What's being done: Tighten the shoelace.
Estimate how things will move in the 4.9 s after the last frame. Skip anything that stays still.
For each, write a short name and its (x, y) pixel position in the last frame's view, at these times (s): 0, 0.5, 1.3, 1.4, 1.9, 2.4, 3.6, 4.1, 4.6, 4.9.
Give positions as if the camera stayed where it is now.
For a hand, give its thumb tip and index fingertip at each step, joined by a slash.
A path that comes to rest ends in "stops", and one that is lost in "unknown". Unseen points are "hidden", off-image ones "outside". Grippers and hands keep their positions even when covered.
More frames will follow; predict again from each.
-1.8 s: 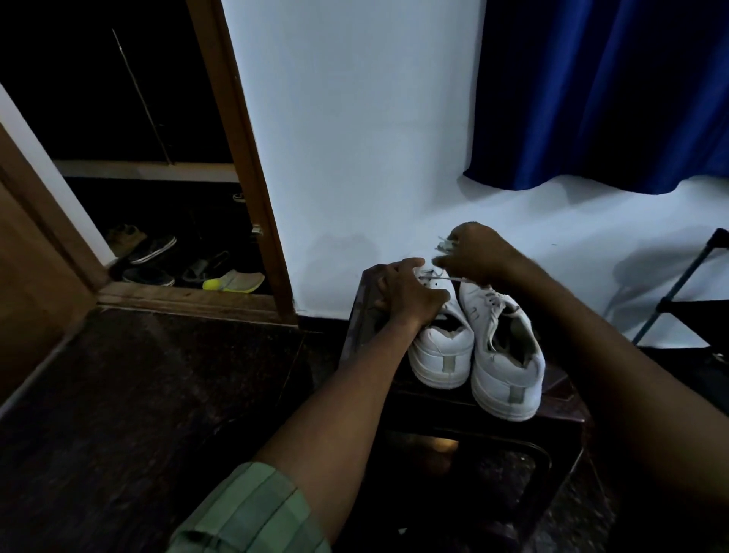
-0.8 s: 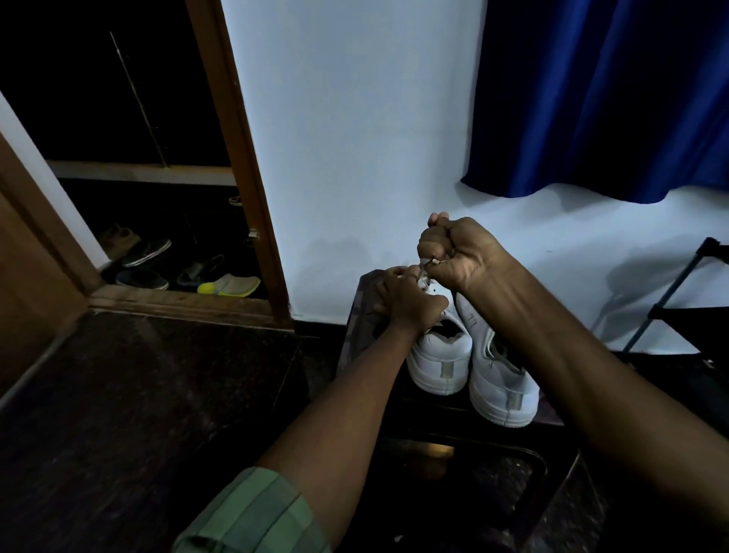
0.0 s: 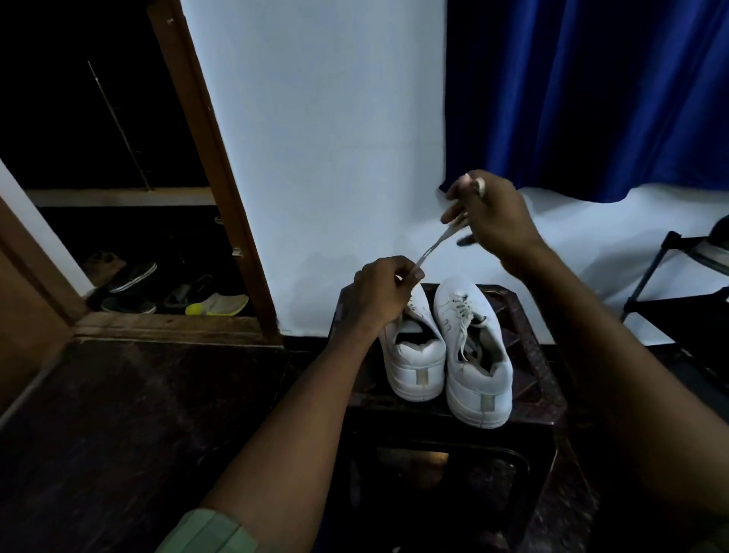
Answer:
white shoelace: (439, 242) (438, 243) (418, 263) (415, 256) (408, 269) (397, 272) (412, 288) (417, 288) stops
left hand: (421, 268)/(416, 273) (413, 244)/(416, 262) (400, 262)/(398, 236) (414, 258)/(426, 248) (391, 254)/(388, 236) (367, 261)/(364, 270) (407, 291)/(410, 287) stops
right hand: (463, 175)/(450, 201) (464, 242)/(490, 250) (426, 259)/(431, 277) (424, 254)/(424, 274) (422, 259)/(428, 277) (431, 267)/(433, 286) (434, 297)/(427, 296) (441, 301)/(431, 300) (428, 294)/(433, 297) (432, 292)/(431, 293)

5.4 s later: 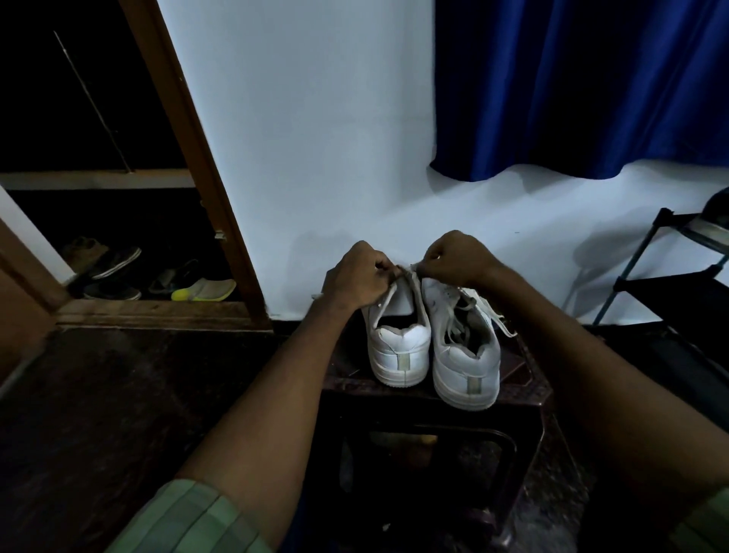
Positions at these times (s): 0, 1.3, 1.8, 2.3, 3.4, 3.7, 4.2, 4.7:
white shoelace: (407, 269) (404, 267) (401, 262) (414, 267) (407, 272) (413, 272) (417, 275) (404, 222)
left hand: (399, 270)/(393, 280) (371, 228)/(385, 229) (375, 239)/(389, 228) (382, 270)/(404, 254) (388, 290)/(398, 266) (390, 289)/(398, 270) (396, 259)/(410, 255) (389, 210)/(393, 223)
right hand: (420, 266)/(429, 276) (421, 251)/(429, 253) (424, 276)/(424, 284) (429, 251)/(454, 254) (421, 282)/(429, 285) (438, 269)/(459, 285) (432, 275)/(424, 270) (429, 226)/(440, 245)

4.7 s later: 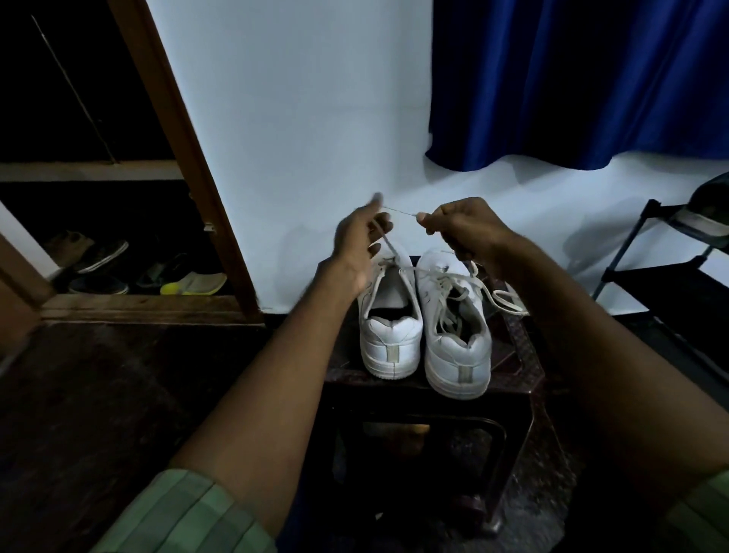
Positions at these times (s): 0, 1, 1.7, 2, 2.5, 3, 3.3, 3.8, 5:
white shoelace: (395, 212) (404, 201) (421, 246) (416, 247) (390, 251) (384, 260) (380, 253) (373, 261) (376, 251)
left hand: (380, 200)/(384, 214) (352, 216)/(360, 212) (418, 244)/(418, 250) (416, 247)/(414, 252) (390, 244)/(387, 239) (389, 291)/(382, 260) (364, 276)/(355, 275) (362, 282)/(377, 269) (360, 246)/(364, 255)
right hand: (421, 216)/(432, 235) (488, 192)/(475, 181) (436, 226)/(437, 202) (428, 224)/(434, 201) (392, 234)/(384, 235) (395, 263)/(393, 262) (406, 268)/(395, 268) (392, 267)/(386, 265) (384, 262)/(393, 272)

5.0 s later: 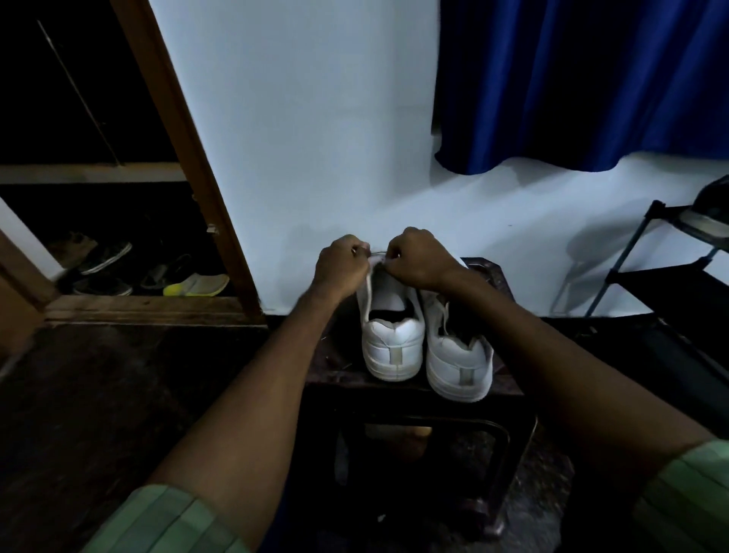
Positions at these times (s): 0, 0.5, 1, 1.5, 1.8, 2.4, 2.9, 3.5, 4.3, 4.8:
white shoelace: (378, 253) (390, 252) (400, 250) (397, 239) (399, 238) (395, 226) (410, 252) (398, 259) (383, 262) (391, 261)
left hand: (362, 248)/(367, 257) (344, 226)/(359, 255) (348, 237)/(359, 256) (355, 242)/(371, 264) (361, 245)/(375, 265) (355, 250)/(369, 264) (361, 231)/(355, 246) (359, 225)/(348, 259) (355, 220)/(372, 246) (360, 218)/(362, 245)
right hand: (386, 264)/(395, 274) (414, 250)/(401, 237) (427, 221)/(413, 241) (414, 226)/(397, 208) (397, 204)/(392, 210) (411, 173)/(406, 169) (429, 233)/(415, 217) (412, 261)/(420, 261) (402, 271)/(398, 267) (409, 262)/(399, 259)

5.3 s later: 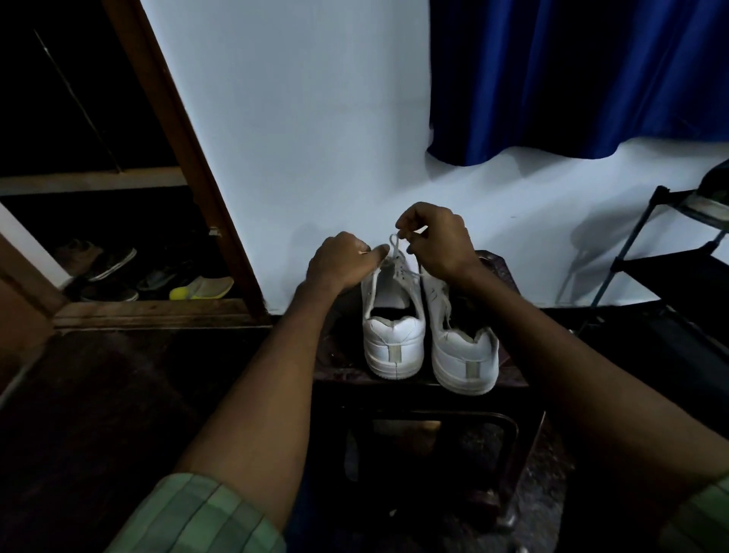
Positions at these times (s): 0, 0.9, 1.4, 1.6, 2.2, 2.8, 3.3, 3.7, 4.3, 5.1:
white shoelace: (394, 244) (380, 261) (399, 259) (410, 245) (402, 228) (408, 228) (410, 229) (395, 237) (411, 231) (400, 234)
left hand: (386, 244)/(354, 269) (362, 215)/(350, 236) (358, 235)/(343, 249) (361, 231)/(359, 231) (376, 218)/(379, 219) (406, 226)/(411, 229) (406, 230)/(409, 224) (371, 228)/(368, 217) (401, 227)/(410, 245) (390, 235)/(392, 245)
right hand: (413, 238)/(402, 232) (394, 276)/(403, 265) (409, 243)/(418, 256) (422, 228)/(413, 226) (439, 223)/(427, 216) (412, 233)/(415, 224) (415, 236)/(420, 226) (431, 232)/(417, 231) (429, 225)/(415, 199) (416, 226)/(414, 212)

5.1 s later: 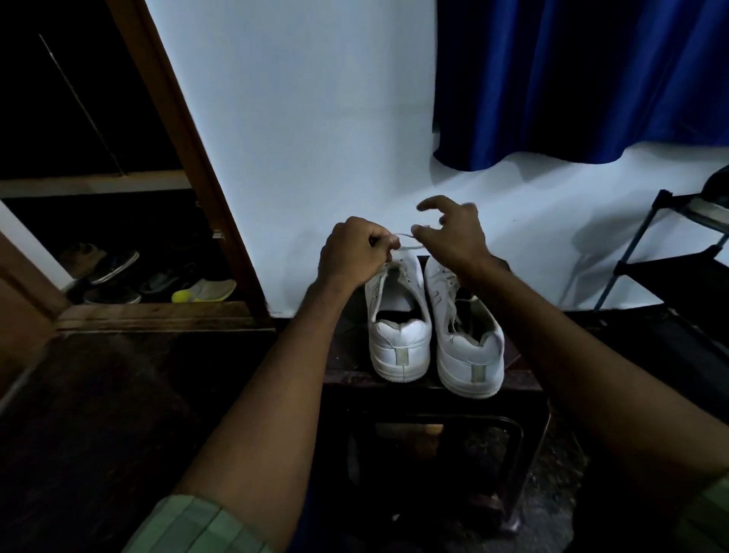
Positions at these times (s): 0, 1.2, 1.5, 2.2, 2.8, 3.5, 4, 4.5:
white shoelace: (404, 237) (384, 263) (381, 264) (383, 256) (397, 237) (391, 238) (356, 278) (384, 263)
left hand: (394, 238)/(397, 248) (369, 279)/(372, 272) (371, 276)/(371, 269) (366, 268)/(369, 274) (378, 252)/(357, 277) (381, 251)/(347, 275) (350, 212)/(336, 239) (373, 248)/(355, 271)
right hand: (421, 229)/(419, 215) (403, 273)/(396, 269) (397, 273)/(393, 272) (386, 273)/(383, 258) (397, 214)/(407, 209) (391, 217)/(412, 238) (377, 287)/(383, 265) (401, 267)/(419, 247)

